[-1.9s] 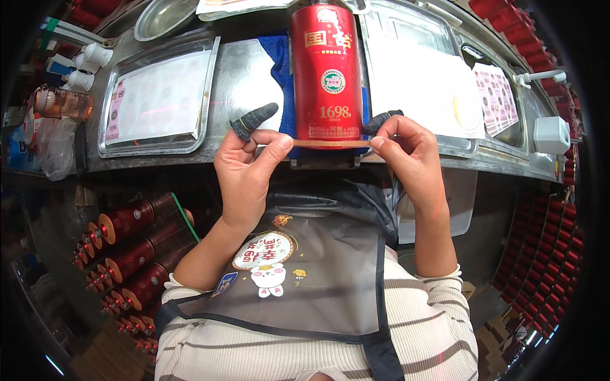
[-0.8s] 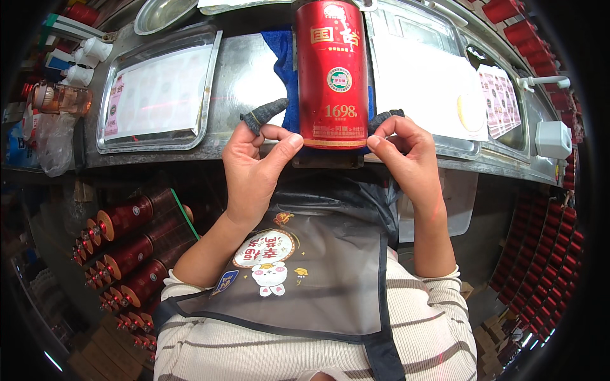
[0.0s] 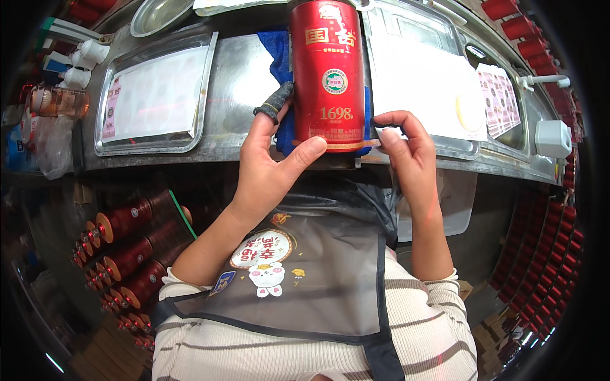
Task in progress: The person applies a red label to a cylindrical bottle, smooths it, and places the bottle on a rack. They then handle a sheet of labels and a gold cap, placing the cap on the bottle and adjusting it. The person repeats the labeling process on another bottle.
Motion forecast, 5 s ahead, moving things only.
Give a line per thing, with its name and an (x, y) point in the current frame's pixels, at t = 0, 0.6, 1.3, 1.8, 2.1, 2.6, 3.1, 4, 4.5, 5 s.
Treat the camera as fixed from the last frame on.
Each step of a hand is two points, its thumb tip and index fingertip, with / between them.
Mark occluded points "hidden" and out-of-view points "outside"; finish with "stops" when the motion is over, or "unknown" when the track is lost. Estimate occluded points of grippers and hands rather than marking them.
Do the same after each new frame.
thin gold strip: (343, 146) (319, 143) (332, 141) (333, 142) (333, 143) (340, 144) (345, 144) (355, 144) (335, 147) (337, 147)
small dark blue scraper: hidden (384, 193) hidden hidden hidden (408, 196) hidden hidden hidden hidden
left hand: (325, 141)/(295, 91) (331, 185)/(319, 160) (320, 182)/(299, 158) (351, 156)/(343, 143) (323, 151)/(314, 103) (303, 172)/(305, 146) (350, 156)/(350, 137) (317, 164)/(335, 141) (319, 160)/(307, 115) (298, 166)/(303, 140)
right hand: (380, 130)/(378, 124) (361, 141)/(373, 119) (354, 135)/(369, 120) (366, 152)/(367, 124) (368, 149)/(371, 144) (378, 147)/(386, 149) (371, 144)/(376, 144) (370, 143)/(375, 146) (367, 146)/(370, 148) (373, 144)/(373, 148)

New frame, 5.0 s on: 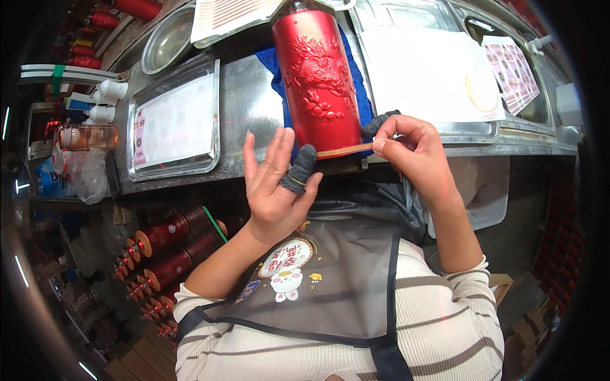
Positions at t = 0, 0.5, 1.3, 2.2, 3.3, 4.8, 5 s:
thin gold strip: (341, 151) (359, 147) (351, 149) (342, 152) (328, 154) stops
left hand: (310, 174)/(307, 149) (345, 154)/(347, 130) (320, 170)/(325, 147) (314, 176)/(302, 153) (309, 177)/(316, 150) (335, 155)/(309, 117) (336, 153)/(307, 118)
right hand: (376, 143)/(378, 148) (371, 141)/(374, 145) (372, 145)/(377, 151) (328, 145)/(366, 116) (350, 144)/(356, 125) (371, 172)/(369, 156) (363, 179)/(364, 161)

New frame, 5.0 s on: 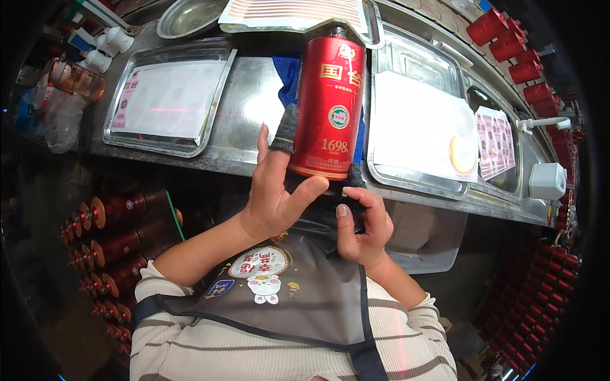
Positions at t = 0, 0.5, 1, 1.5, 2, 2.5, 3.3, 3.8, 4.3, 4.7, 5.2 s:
red bottle with gold 1698 label: (330, 108) (327, 105) (338, 109) (230, 186) (126, 195) (119, 189) (116, 193) stops
thin gold strip: (319, 173) (321, 174) (333, 165) (275, 256) hidden hidden hidden hidden hidden hidden hidden
red bottle with gold 1698 label: hidden hidden hidden (96, 208) (96, 208) (96, 208) (99, 207) (98, 206) (89, 213) (82, 219) hidden
left hand: (328, 176)/(308, 136) (264, 135)/(266, 101) (348, 29)/(332, 36) (151, 130)/(157, 124) (112, 196)/(107, 204) (104, 186)/(99, 193) (92, 207)/(86, 214) (91, 207)/(85, 212) (79, 208)/(74, 212) (99, 186)/(93, 191) (99, 189)/(93, 192)
right hand: (341, 206)/(347, 190) (299, 205)/(292, 193) (328, 174)/(367, 115) (284, 215)/(256, 167) (284, 205)/(262, 146) (288, 205)/(268, 147) (310, 177)/(307, 119) (298, 173)/(293, 121) (298, 171)/(294, 120) (304, 174)/(301, 121) (309, 186)/(301, 131)

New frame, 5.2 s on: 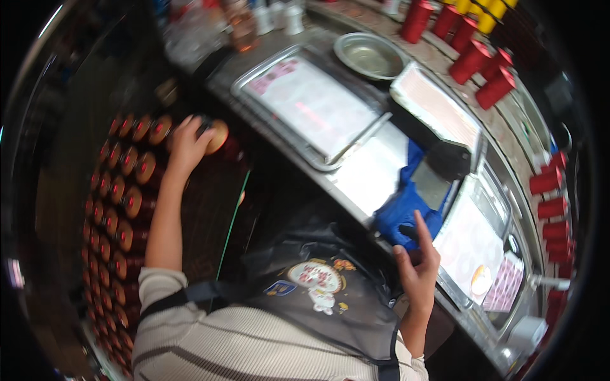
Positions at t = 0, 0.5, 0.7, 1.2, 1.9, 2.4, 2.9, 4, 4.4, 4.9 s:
red bottle with gold 1698 label: (219, 140) hidden hidden hidden hidden hidden hidden hidden (195, 160) (195, 160)
plain red bottle: (416, 21) (416, 21) (416, 21) (449, 33) (349, 22) (360, 149) (407, 171) stops
sheet of pink labels: (505, 284) (505, 284) (505, 284) (505, 284) (494, 269) (501, 259) (502, 256) (479, 47) outside (343, 40)
small dark blue scraper: hidden hidden hidden hidden (478, 297) (483, 283) hidden (515, 112) (398, 47) (320, 154)
left hand: (211, 130)/(201, 128) (246, 88)/(235, 88) (427, 71)/(423, 34) (479, 38)/(464, 12) (384, 7)/outside (375, 171)/(370, 109) (367, 122)/(341, 64) (464, 2)/(468, 17) outside outside
right hand: (399, 250)/(417, 213) (403, 252)/(430, 220) (418, 247)/(443, 222) (454, 244)/(470, 226) (489, 288)/(486, 288) (496, 272)/(492, 274) (500, 272)/(497, 273) (526, 75)/(520, 74) (418, 2)/(407, 3) (324, 117)/(336, 106)

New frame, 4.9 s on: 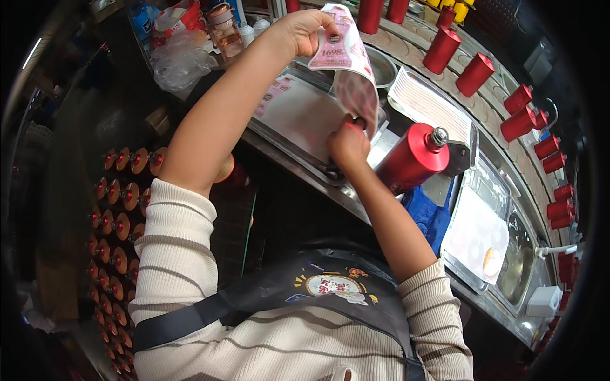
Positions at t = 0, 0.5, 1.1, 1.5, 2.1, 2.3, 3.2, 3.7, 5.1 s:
sheet of pink labels: (348, 67) (369, 50) (358, 54) (354, 51) (341, 46) (350, 56) (302, 120) (312, 118) (315, 153)
white sheet with one pink label: (297, 114) (297, 114) (305, 120) (297, 119) (304, 118) (315, 151) (351, 219) (362, 229) (319, 113)
small dark blue scraper: (333, 168) (341, 135) (340, 134) (345, 158) (337, 166) (346, 211) (405, 301) (422, 301) (395, 275)
left hand: (339, 32)/(343, 22) outside (337, 2)/outside outside outside (333, 4)/outside (259, 97)/(258, 77) (293, 92)/(295, 74) (263, 84)/(264, 78)
right hand: (334, 135)/(343, 125) (348, 111)/(361, 108) (343, 113)/(351, 110) (343, 130)/(348, 126) (342, 136)/(340, 135) (352, 173)/(349, 176) (397, 253)/(389, 252) (421, 251)/(418, 249) (392, 222)/(405, 185)

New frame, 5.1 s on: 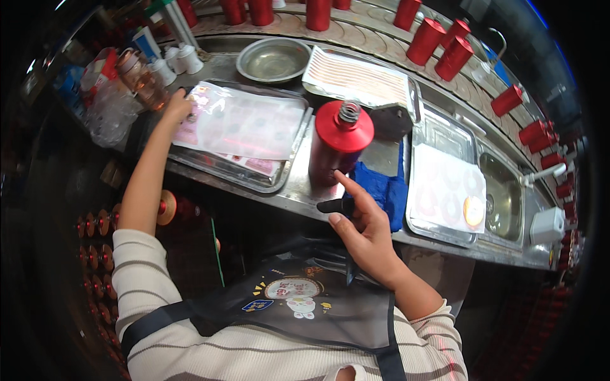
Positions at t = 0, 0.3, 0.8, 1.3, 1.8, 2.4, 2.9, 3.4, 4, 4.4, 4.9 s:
gold ring-shaped label: (474, 211) (474, 211) (474, 211) (479, 215) (487, 206) (471, 178) (416, 165) (410, 168) (382, 179) (359, 165) (341, 137)
small dark blue scraper: (350, 270) (401, 255) (469, 244) (480, 246) (486, 232) (481, 224) (435, 223) (433, 231) (410, 266) (399, 230) (386, 193)
left hand: (190, 104)/(189, 96) (177, 109)/(184, 96) (179, 92)/(176, 83) (239, 121)/(242, 90) (300, 175)/(287, 108) (341, 180)/(308, 111) (354, 182)/(311, 116) (350, 177)/(322, 110) (353, 221)/(346, 209) (331, 171)/(321, 143) (322, 149)/(297, 110)
right hand: (333, 217)/(339, 173) (401, 209)/(408, 182) (474, 219)/(484, 214) (481, 219)/(482, 220) (486, 214)/(488, 218) (484, 182)/(481, 180) (426, 167)/(422, 160) (422, 175)/(418, 164) (399, 192)/(396, 171) (397, 174)/(395, 144) (375, 132)/(382, 100)

